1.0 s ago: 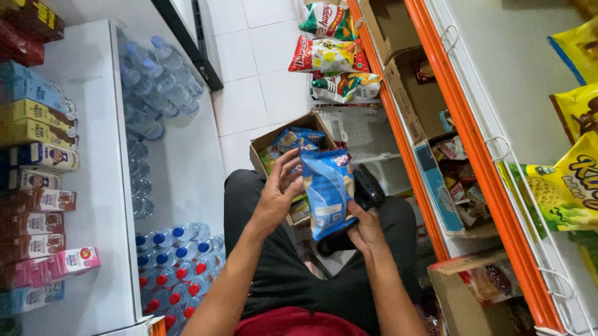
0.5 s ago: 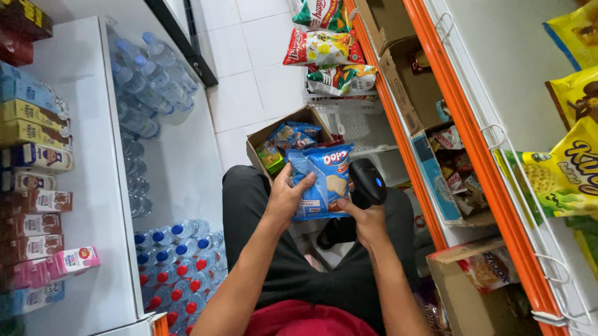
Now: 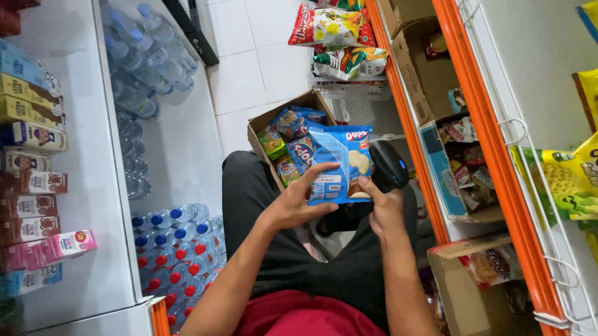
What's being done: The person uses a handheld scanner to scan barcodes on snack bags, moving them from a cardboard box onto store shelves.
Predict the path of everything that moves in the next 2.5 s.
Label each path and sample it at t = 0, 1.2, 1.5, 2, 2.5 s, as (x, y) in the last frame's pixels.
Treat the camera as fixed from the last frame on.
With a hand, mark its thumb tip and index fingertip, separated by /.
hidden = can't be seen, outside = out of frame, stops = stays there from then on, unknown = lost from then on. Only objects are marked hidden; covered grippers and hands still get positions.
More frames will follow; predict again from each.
blue Oops snack bag: (340, 163) (321, 134) (319, 136) (354, 151) (402, 116)
black handheld barcode scanner: (388, 165) (342, 193) (357, 187) (403, 163) (431, 157)
left hand: (336, 209)/(335, 164) (325, 174)/(319, 135) (323, 178)/(318, 139) (345, 205)/(344, 154) (374, 144)/(380, 120)
right hand: (360, 181)/(366, 165) (325, 206)/(328, 210) (334, 202)/(337, 205) (365, 173)/(381, 158) (405, 168)/(425, 146)

